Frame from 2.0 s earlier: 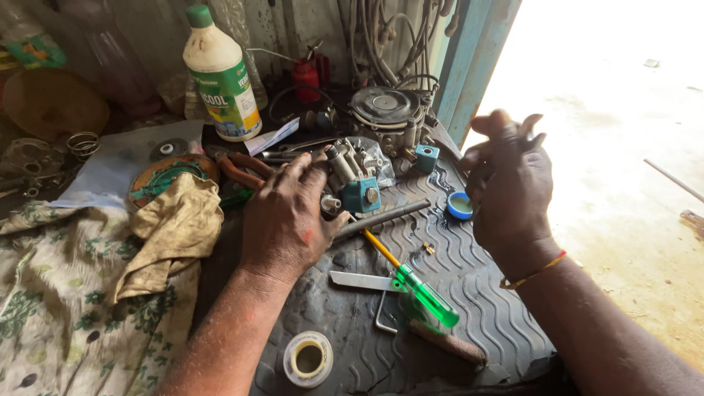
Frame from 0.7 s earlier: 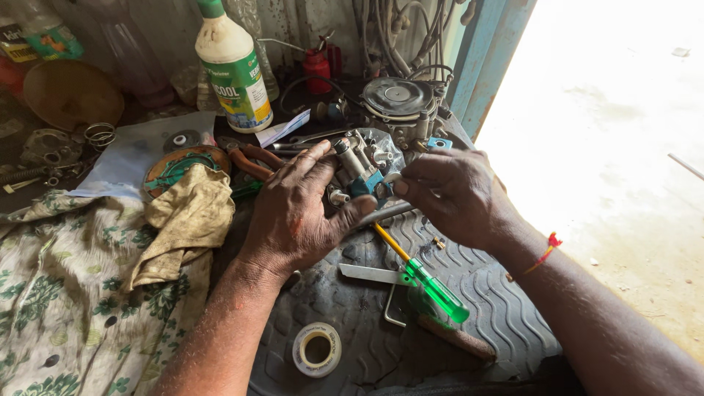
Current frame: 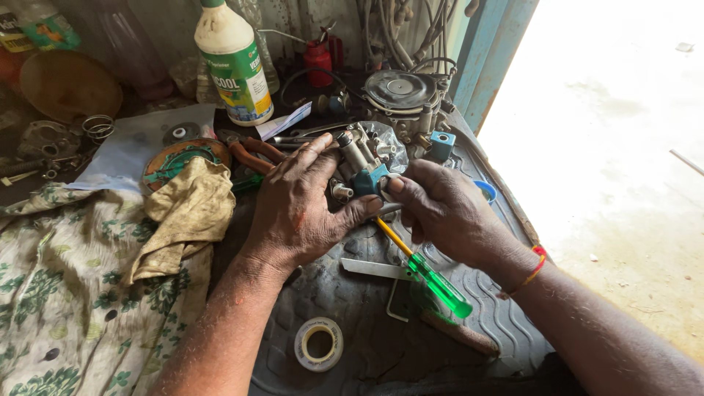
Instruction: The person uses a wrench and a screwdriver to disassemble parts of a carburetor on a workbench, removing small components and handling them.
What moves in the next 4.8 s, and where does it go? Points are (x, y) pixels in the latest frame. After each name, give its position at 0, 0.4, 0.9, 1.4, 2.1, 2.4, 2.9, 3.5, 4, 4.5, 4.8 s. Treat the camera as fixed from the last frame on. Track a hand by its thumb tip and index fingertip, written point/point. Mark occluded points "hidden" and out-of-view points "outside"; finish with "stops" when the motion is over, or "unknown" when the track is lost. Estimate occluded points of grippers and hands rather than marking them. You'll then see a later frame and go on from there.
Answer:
steel open-ended wrench: (394, 191) (402, 179) (401, 181) (426, 210) (426, 220) (419, 194) (489, 117) (427, 241) (405, 248) (418, 244) (404, 177)
right hand: (392, 182)/(401, 205) (405, 181)/(419, 192) (408, 183)/(423, 190) (408, 181)/(408, 202) (403, 177)/(395, 198) (402, 183)/(411, 199) (407, 187)/(397, 168) (412, 187)/(400, 208) (403, 186)/(382, 206) (394, 178)/(383, 198) (400, 174)/(415, 188)

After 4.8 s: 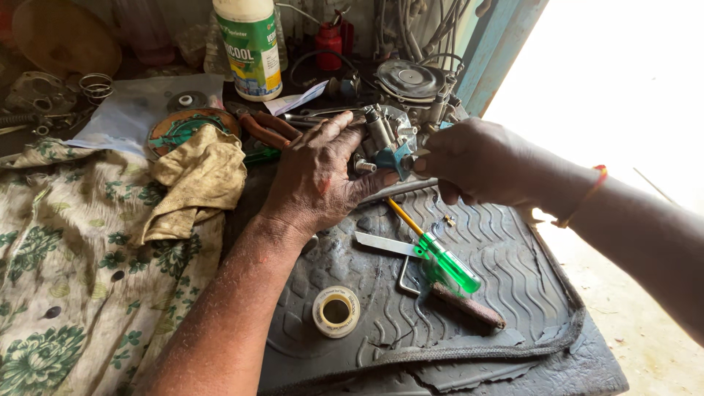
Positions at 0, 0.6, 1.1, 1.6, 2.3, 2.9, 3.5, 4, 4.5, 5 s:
steel open-ended wrench: (420, 165) (459, 207) (421, 163) (429, 104) (453, 215) (426, 181) (409, 128) (443, 185) (422, 182) (458, 195)
right hand: (418, 162)/(429, 177) (426, 166)/(418, 185) (425, 170)/(427, 182) (436, 164)/(417, 148) (439, 162)/(426, 184) (418, 169)/(416, 185) (399, 191)/(399, 157) (420, 234)/(403, 193) (422, 284)/(388, 217) (466, 220)/(468, 203)

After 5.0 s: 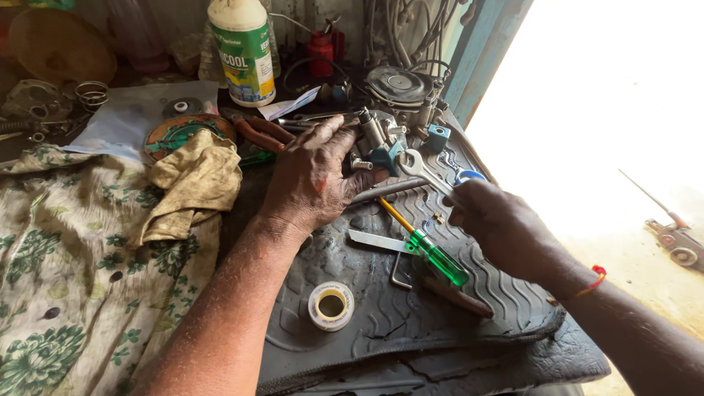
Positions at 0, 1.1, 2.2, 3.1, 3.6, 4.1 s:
steel open-ended wrench: (445, 189) (447, 216) stops
right hand: (454, 214)/(456, 198) (398, 155)/(419, 161) (394, 160)/(418, 164) (394, 158)/(416, 158) (397, 158)/(423, 169) (397, 165)/(419, 171)

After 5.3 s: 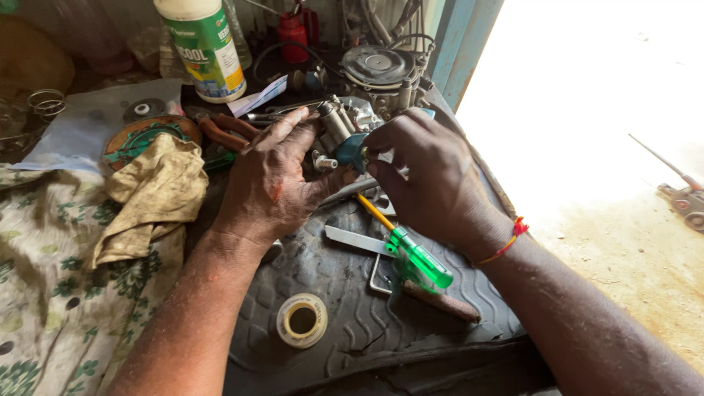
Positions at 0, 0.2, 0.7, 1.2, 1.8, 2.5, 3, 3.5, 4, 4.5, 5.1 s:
small threaded metal fitting: (368, 154) (364, 154) (367, 151) (372, 151) (364, 151) (367, 148) (375, 147) (377, 150) (372, 150) (375, 145) (389, 151)
left hand: (362, 174)/(320, 117) (361, 176)/(319, 117) (361, 176)/(320, 114) (362, 174)/(321, 114) (360, 173)/(325, 117) (365, 177)/(328, 117) (365, 174)/(330, 115) (365, 177)/(330, 119) (366, 175)/(333, 117) (367, 173)/(323, 113) (366, 183)/(312, 91)
right hand: (372, 162)/(377, 151) (366, 156)/(392, 163) (364, 156)/(376, 143) (376, 165)/(376, 149) (366, 153)/(381, 147) (364, 154)/(375, 143) (368, 164)/(372, 136) (382, 164)/(371, 143) (361, 155)/(379, 146) (368, 160)/(385, 132) (386, 167)/(390, 139)

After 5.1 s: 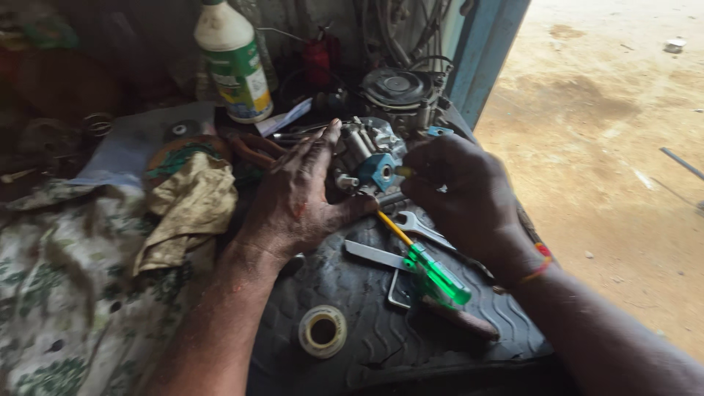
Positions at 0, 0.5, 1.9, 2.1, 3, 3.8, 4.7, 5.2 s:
small threaded metal fitting: (405, 172) (402, 210) (417, 189) (417, 185) (418, 195) (412, 187) (410, 182) (403, 180)
strip of yellow thread tape: (403, 172) (402, 212) (415, 191) (415, 188) (417, 197) (414, 190) (419, 183) (419, 184)
left hand: (382, 202)/(333, 115) (368, 195)/(380, 166) (417, 205)/(418, 174) (416, 197)/(414, 175) (408, 195)/(419, 188) (408, 187)/(422, 175) (398, 184)/(418, 173) (401, 185)/(405, 174)
right hand: (402, 186)/(406, 160) (420, 217)/(413, 201) (430, 194)/(412, 184) (433, 192)/(418, 183) (431, 188)/(422, 197) (436, 182)/(429, 192) (443, 179)/(433, 181) (449, 179)/(439, 180)

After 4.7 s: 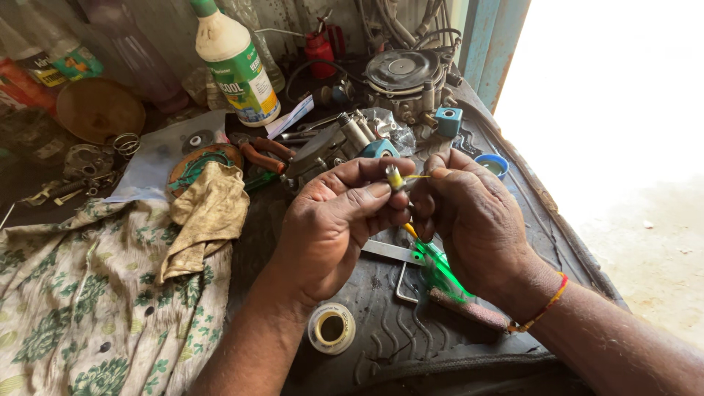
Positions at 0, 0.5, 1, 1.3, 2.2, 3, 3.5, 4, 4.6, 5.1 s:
small threaded metal fitting: (395, 179) (392, 177) (398, 186) (389, 181) (389, 180) (400, 179) (409, 198) (386, 180) (394, 188) (417, 219)
strip of yellow thread tape: (412, 177) (412, 179) (424, 176) (417, 176) (395, 185) (404, 183) (415, 181) (418, 173) (414, 194) (430, 183)
left hand: (381, 184)/(404, 169) (388, 183)/(395, 170) (384, 190)/(406, 179) (389, 188)/(401, 176) (387, 187)/(408, 176) (387, 181)/(400, 177) (386, 187)/(414, 207) (363, 173)/(396, 190) (374, 179)/(394, 203) (405, 209)/(417, 237)
right hand: (438, 171)/(428, 174) (443, 171)/(433, 173) (455, 163)/(445, 164) (449, 166)/(444, 164) (404, 189)/(391, 180) (420, 182)/(410, 193) (436, 162)/(431, 170) (459, 156)/(452, 171) (470, 181)/(452, 181) (490, 147)/(473, 146)

